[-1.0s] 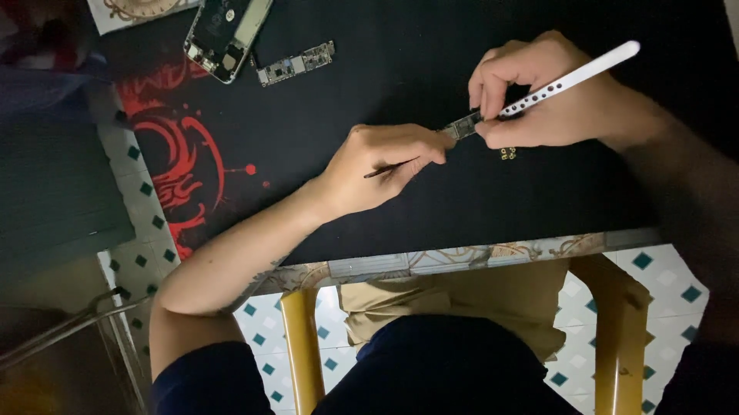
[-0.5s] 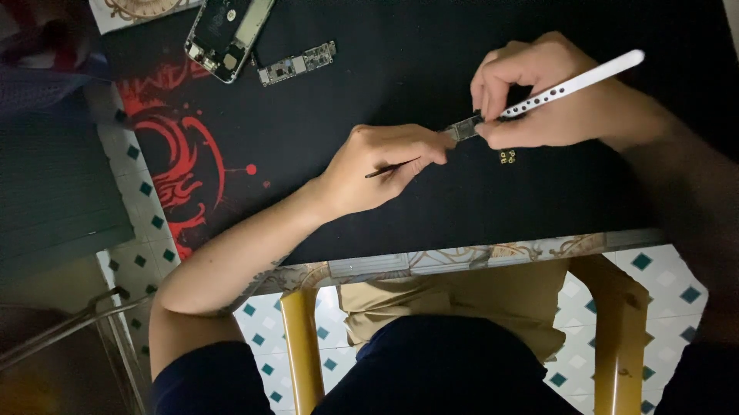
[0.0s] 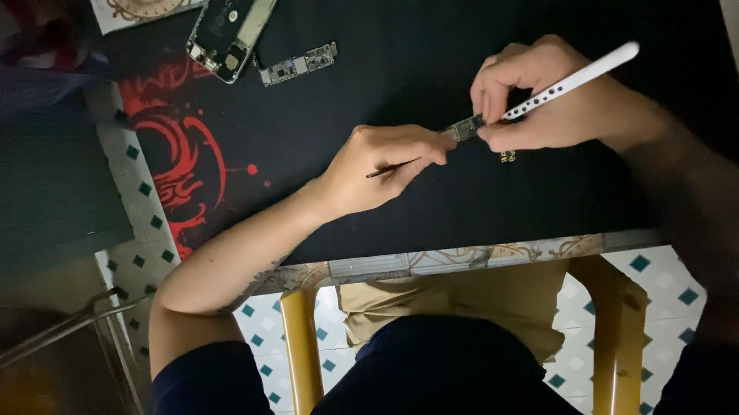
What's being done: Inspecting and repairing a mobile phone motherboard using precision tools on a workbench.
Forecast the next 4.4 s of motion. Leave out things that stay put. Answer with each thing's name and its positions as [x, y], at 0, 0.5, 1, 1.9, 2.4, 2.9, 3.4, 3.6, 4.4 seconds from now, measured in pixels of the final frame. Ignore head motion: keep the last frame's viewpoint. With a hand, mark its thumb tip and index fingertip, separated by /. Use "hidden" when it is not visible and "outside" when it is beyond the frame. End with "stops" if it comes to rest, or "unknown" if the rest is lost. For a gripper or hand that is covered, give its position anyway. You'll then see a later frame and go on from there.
silver perforated tweezers: [561, 86] [579, 42] [545, 66] [513, 120] [524, 132] [527, 122] stops
thin black pry tool: [404, 164] [401, 166] [375, 119] [374, 117] [372, 121] [377, 133] [386, 145] stops
narrow phone motherboard with gold-dotted tab: [456, 134] [455, 134] [450, 137] [437, 139] [448, 141] [442, 139] [447, 138] stops
left hand: [437, 159]/[445, 164] [434, 162]/[442, 167] [423, 124]/[417, 109] [412, 119]/[410, 115] [408, 118]/[410, 122] [419, 131]/[415, 136] [419, 142]/[417, 153] stops
right hand: [482, 136]/[501, 124] [475, 78]/[485, 60] [466, 87]/[474, 79] [442, 134]/[444, 130] [456, 132]/[459, 126] [452, 135]/[459, 126] [461, 140]/[464, 134] stops

